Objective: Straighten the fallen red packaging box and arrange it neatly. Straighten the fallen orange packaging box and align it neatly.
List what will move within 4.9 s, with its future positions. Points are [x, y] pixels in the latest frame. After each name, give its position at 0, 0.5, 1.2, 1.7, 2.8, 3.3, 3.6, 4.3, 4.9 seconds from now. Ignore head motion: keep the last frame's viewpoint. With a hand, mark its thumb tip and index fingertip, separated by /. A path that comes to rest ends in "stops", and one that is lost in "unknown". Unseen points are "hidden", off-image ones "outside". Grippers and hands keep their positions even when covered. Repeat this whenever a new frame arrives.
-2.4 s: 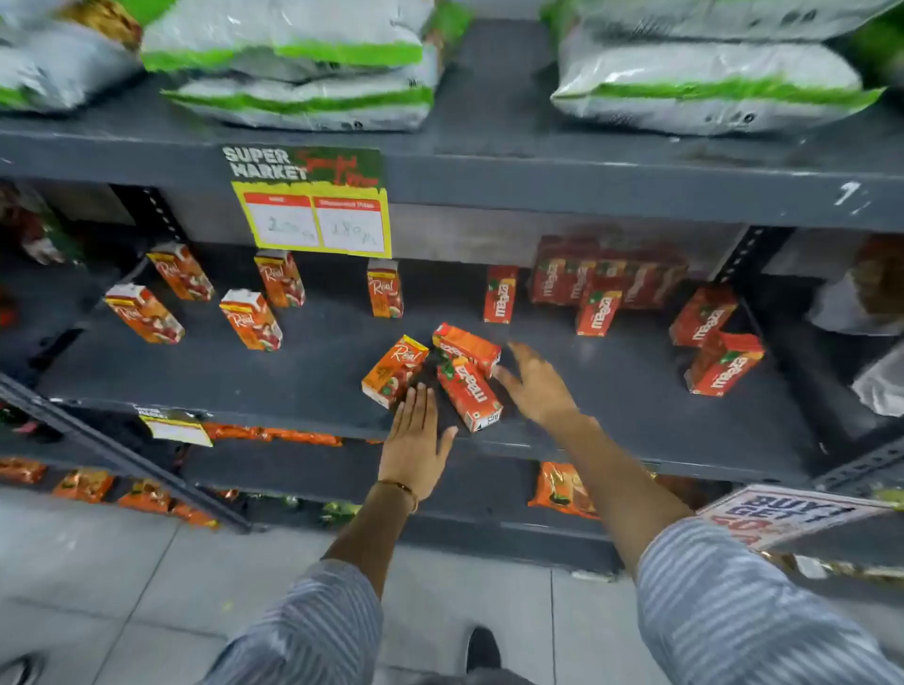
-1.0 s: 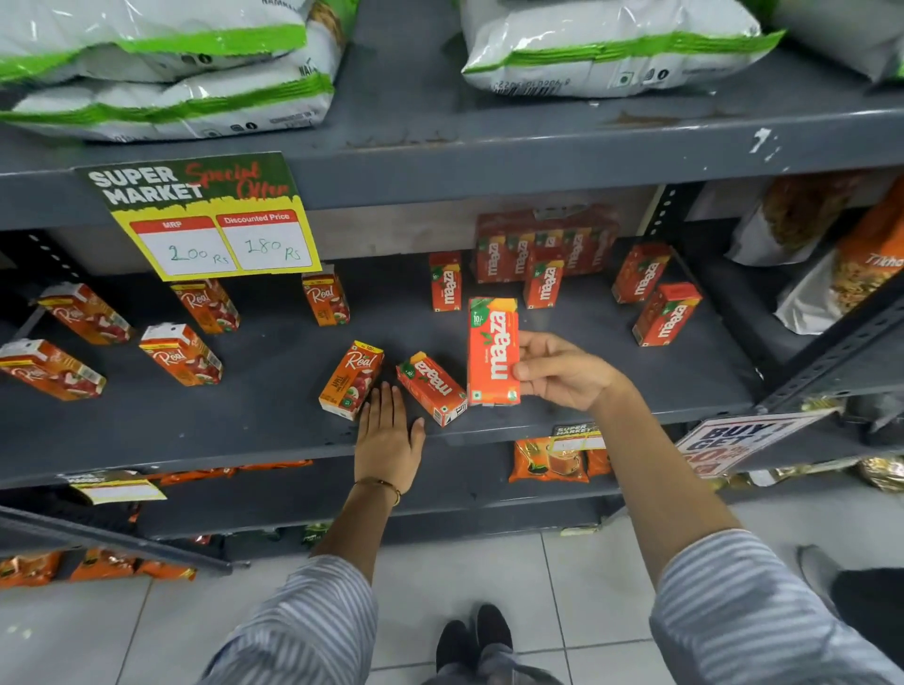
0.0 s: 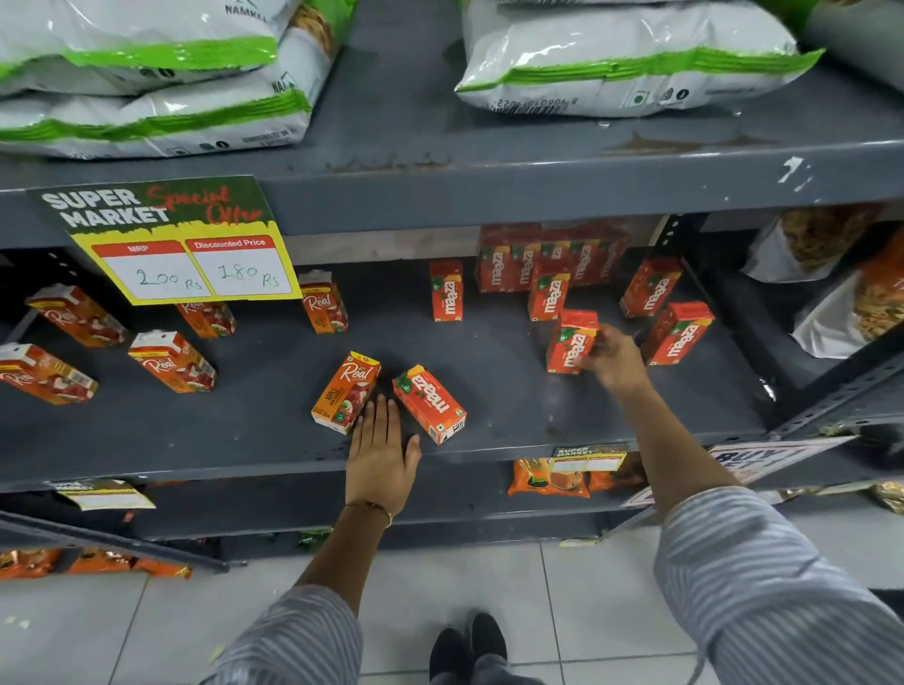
red Maaza juice carton: [429, 404] [429, 404] [448, 410] [450, 343] [469, 351] [452, 350] stops
orange Real juice carton: [346, 391] [346, 391] [346, 391] [346, 391] [346, 391] [341, 391] [324, 386] [157, 365] [316, 353]
left hand: [415, 428]/[389, 406] [415, 433]/[389, 406] [412, 434]/[388, 401] [415, 430]/[389, 409] [394, 467]/[386, 443] [250, 440]/[247, 407] [238, 434]/[224, 397] [225, 430]/[228, 409] [226, 424]/[194, 394]
right hand: [575, 367]/[574, 337] [501, 374]/[518, 379] [436, 402]/[452, 406] [458, 346]/[459, 336] [478, 377]/[493, 359] [327, 387]/[352, 402] [312, 399]/[362, 380] [180, 386]/[185, 345] [319, 382]/[338, 350]

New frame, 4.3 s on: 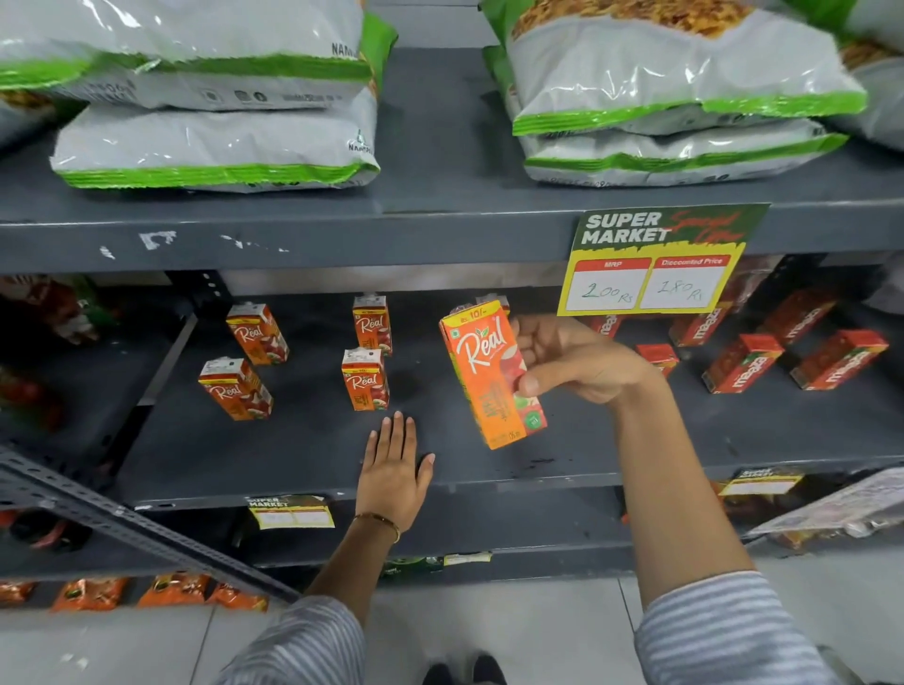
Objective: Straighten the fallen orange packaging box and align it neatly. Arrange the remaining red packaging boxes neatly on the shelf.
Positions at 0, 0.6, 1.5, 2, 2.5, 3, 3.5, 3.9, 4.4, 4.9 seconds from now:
red Maaza juice carton: [658, 357] [658, 357] [658, 357] [658, 357] [658, 357] [658, 357] [658, 357] [658, 357] [659, 370] [630, 361]
left hand: [432, 446]/[407, 427] [417, 441]/[379, 411] [392, 403]/[354, 407] [391, 406]/[352, 406] [289, 410]/[233, 422] [267, 406]/[239, 415] [350, 445]/[298, 436] [587, 439]/[545, 407] [680, 398]/[634, 391] [646, 381]/[608, 376]
right hand: [515, 395]/[488, 358] [503, 400]/[512, 370] [473, 391]/[504, 382] [471, 391]/[504, 384] [466, 392]/[506, 382] [470, 393]/[504, 385] [512, 427]/[537, 402] [672, 438]/[677, 424] [735, 407]/[751, 396] [714, 374]/[738, 370]

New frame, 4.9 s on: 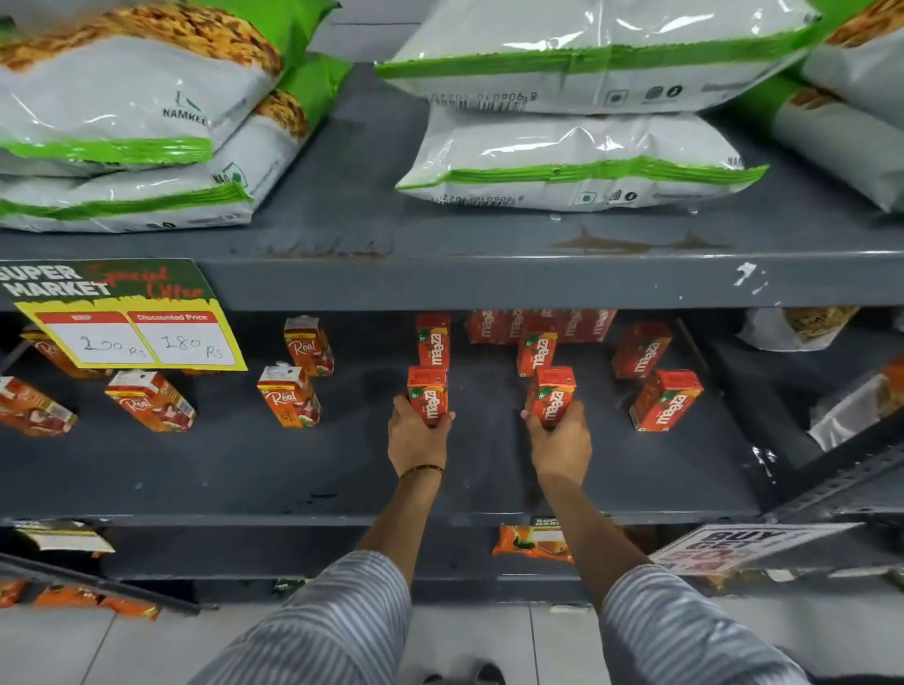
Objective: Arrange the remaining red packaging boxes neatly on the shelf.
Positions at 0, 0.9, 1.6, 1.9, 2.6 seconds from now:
left hand: [454, 414]/[416, 407] [456, 413]/[417, 407] [452, 431]/[393, 401] [439, 439]/[388, 412] [440, 442]/[391, 415]
right hand: [524, 411]/[557, 407] [523, 415]/[557, 408] [530, 425]/[565, 403] [607, 445]/[622, 438] [639, 418]/[665, 415]

